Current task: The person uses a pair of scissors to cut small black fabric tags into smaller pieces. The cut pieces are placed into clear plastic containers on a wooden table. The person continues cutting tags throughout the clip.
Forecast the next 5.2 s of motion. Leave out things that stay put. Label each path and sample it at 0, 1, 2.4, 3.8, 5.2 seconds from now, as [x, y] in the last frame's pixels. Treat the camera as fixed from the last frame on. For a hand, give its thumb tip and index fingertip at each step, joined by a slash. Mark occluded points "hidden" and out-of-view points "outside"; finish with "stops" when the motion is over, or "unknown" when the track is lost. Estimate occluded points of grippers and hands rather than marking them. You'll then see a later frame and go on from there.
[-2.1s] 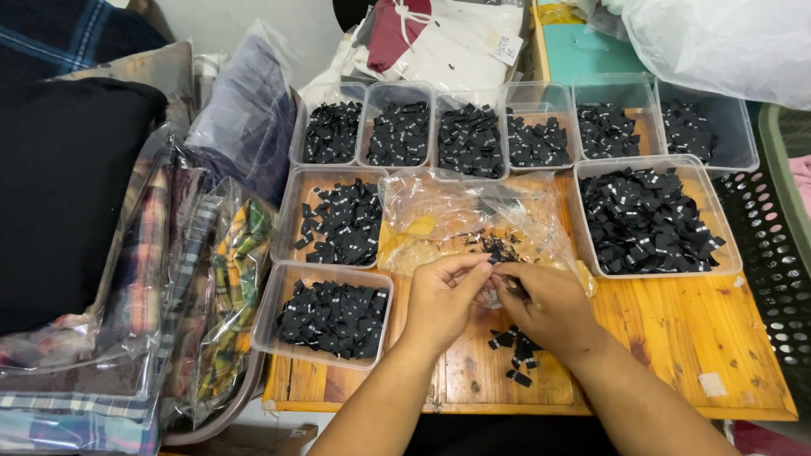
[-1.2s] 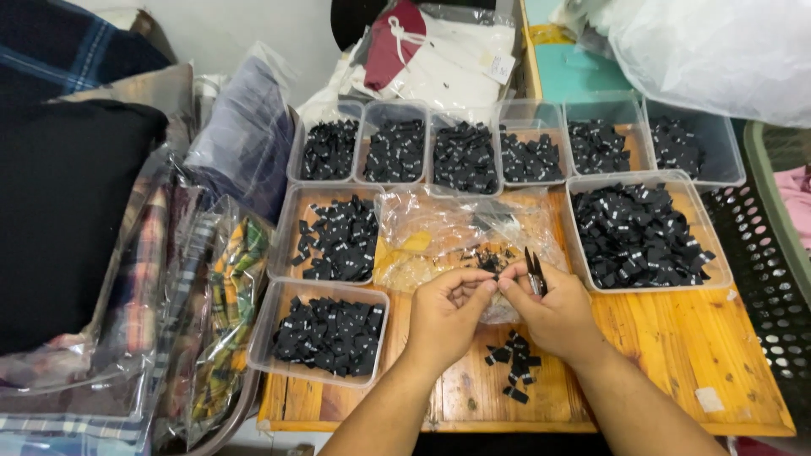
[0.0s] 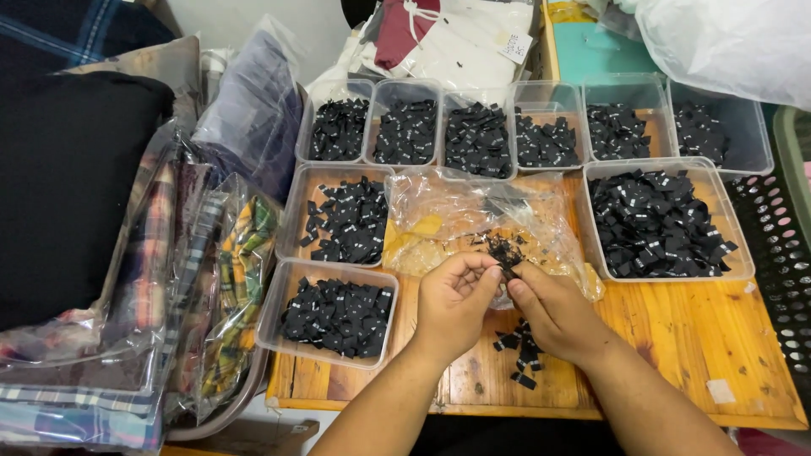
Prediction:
black thread snips: [508, 271] [508, 270] [508, 267] [530, 271] [545, 252]
left hand: [495, 270]/[499, 264] [495, 271]/[500, 268] [495, 270]/[499, 267] [483, 258]/[484, 245] [492, 263]/[495, 247]
right hand: [516, 279]/[506, 299] [514, 281]/[515, 304] [515, 274]/[515, 297] [514, 265]/[526, 253] [537, 263]/[521, 254]

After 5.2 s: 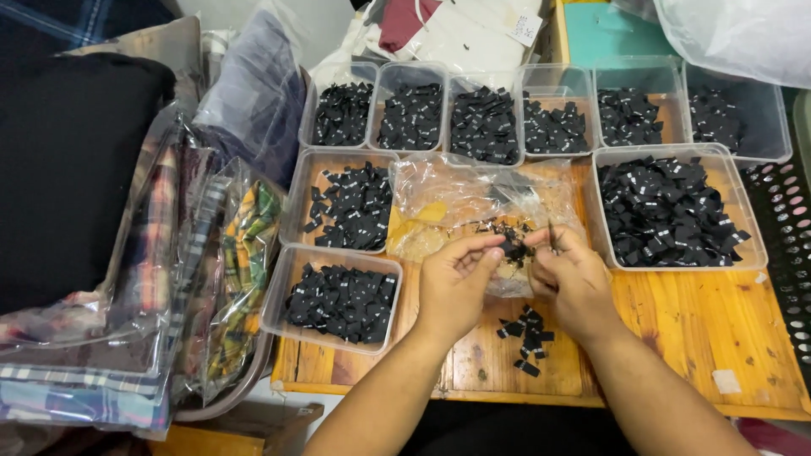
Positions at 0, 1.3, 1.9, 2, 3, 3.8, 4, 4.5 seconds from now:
black thread snips: [553, 239] [515, 246] [509, 253] stops
left hand: [498, 249]/[502, 234] [497, 248]/[502, 243] [498, 250]/[498, 241] [499, 250]/[500, 241] [499, 253]/[502, 246] stops
right hand: [544, 250]/[527, 241] [521, 261]/[507, 263] [517, 262]/[502, 266] [518, 262]/[503, 269] stops

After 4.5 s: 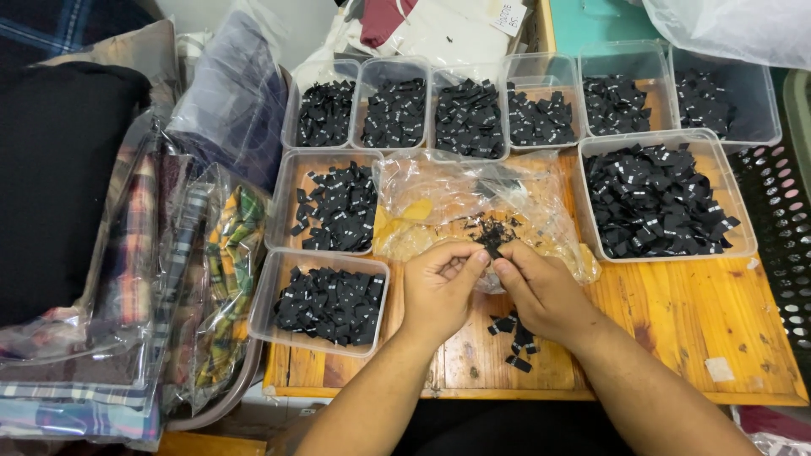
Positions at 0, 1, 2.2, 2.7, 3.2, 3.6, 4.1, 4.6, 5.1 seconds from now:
black thread snips: [494, 252] hidden [533, 244] [547, 236] [548, 246] [560, 229] [516, 107] [561, 154] [501, 325]
small black fabric tag: [488, 252] [493, 245] [493, 245] [504, 245] [509, 247] [520, 239] hidden hidden hidden
left hand: [483, 252]/[486, 249] [483, 248]/[486, 241] [487, 254]/[495, 238] [489, 256]/[482, 235] [500, 254]/[499, 247] [497, 259]/[499, 234] [466, 258]/[449, 220] [451, 256]/[445, 221] [446, 260]/[446, 230]
right hand: [499, 260]/[490, 270] [515, 246]/[500, 271] [505, 247]/[506, 246] [518, 241]/[515, 245] [519, 246]/[517, 246] [531, 237]/[534, 249] [496, 120]/[497, 125] [536, 194]/[524, 194] [497, 333]/[508, 327]

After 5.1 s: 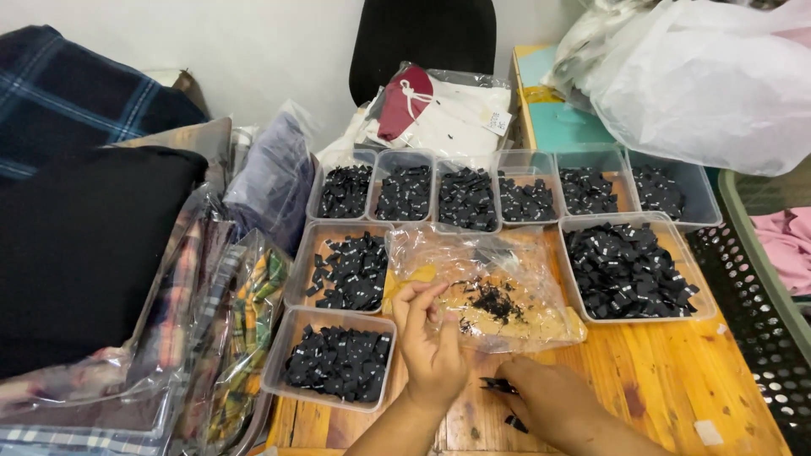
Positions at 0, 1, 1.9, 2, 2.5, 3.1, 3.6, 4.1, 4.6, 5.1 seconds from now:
black thread snips: [499, 385] [532, 324] [550, 313] [547, 313] [527, 315] [505, 318] stops
small black fabric tag: hidden [498, 312] [505, 311] [500, 311] [487, 308] [483, 305] [485, 309] stops
left hand: [449, 314]/[449, 288] [500, 325]/[502, 310] [510, 318]/[502, 306] [504, 316]/[500, 305] [482, 309]/[485, 304] [477, 306]/[483, 304] [482, 312]/[487, 310] stops
right hand: [495, 392]/[506, 388] [508, 322]/[502, 316] [511, 309]/[508, 303] [509, 310]/[507, 302] [515, 320]/[492, 318] [504, 325]/[499, 314] [502, 322]/[497, 313] stops

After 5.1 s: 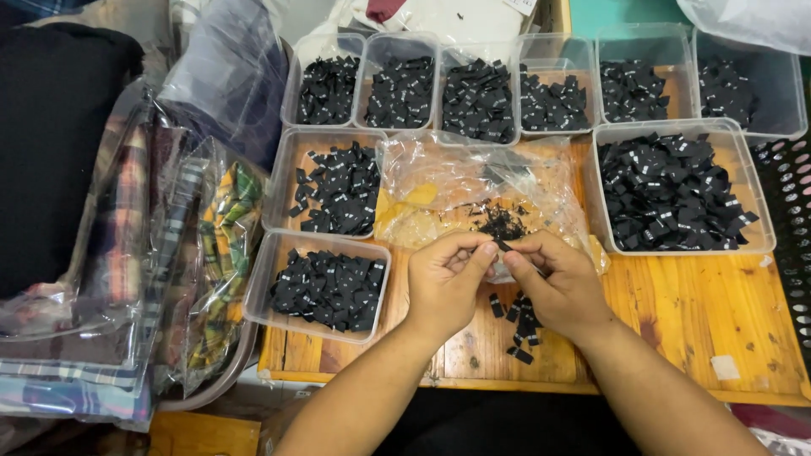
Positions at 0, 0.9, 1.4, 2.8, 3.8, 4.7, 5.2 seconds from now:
black thread snips: [513, 253] [551, 246] [541, 245] [540, 252] [546, 243] [508, 246] [503, 250]
left hand: [488, 243]/[493, 239] [500, 252]/[499, 216] [509, 266]/[502, 214] [499, 254]/[480, 204] [502, 246]/[505, 231] [486, 237]/[489, 232] [490, 244]/[494, 239]
right hand: [509, 253]/[503, 245] [523, 239]/[518, 226] [518, 238]/[513, 229] [510, 241]/[507, 234] [514, 245]/[514, 234] [513, 255]/[495, 260] [512, 256]/[496, 266]

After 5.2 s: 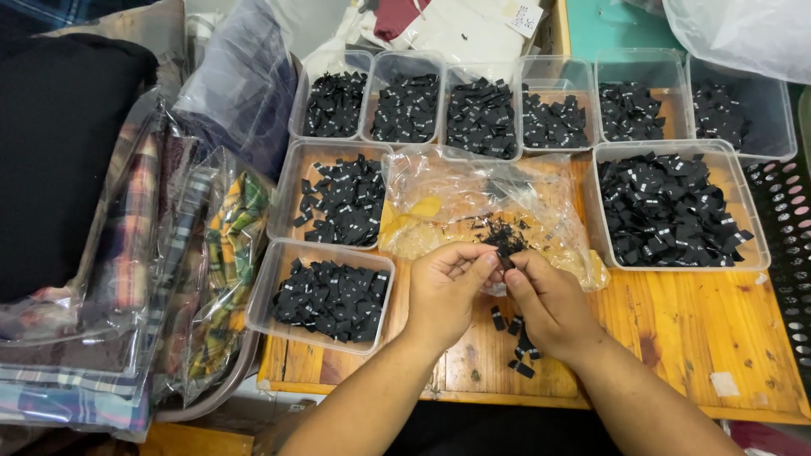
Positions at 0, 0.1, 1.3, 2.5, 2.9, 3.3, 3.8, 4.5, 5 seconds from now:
black thread snips: [507, 262] [507, 262] hidden [535, 112] [523, 120] [540, 138] [558, 301] [497, 319] [546, 247]
left hand: [494, 256]/[497, 251] [495, 257]/[498, 252] [494, 251]/[500, 241] [483, 259]/[490, 232] [484, 258]/[486, 231] [490, 263]/[499, 242] [475, 258]/[482, 250] [453, 248]/[456, 234] [498, 264]/[500, 241]
right hand: [515, 268]/[499, 278] [515, 267]/[498, 280] [536, 253]/[511, 265] [512, 124]/[515, 125] [503, 132]/[506, 139] [523, 149]/[537, 126] [532, 312]/[522, 301] [505, 329]/[504, 314] [507, 255]/[505, 247]

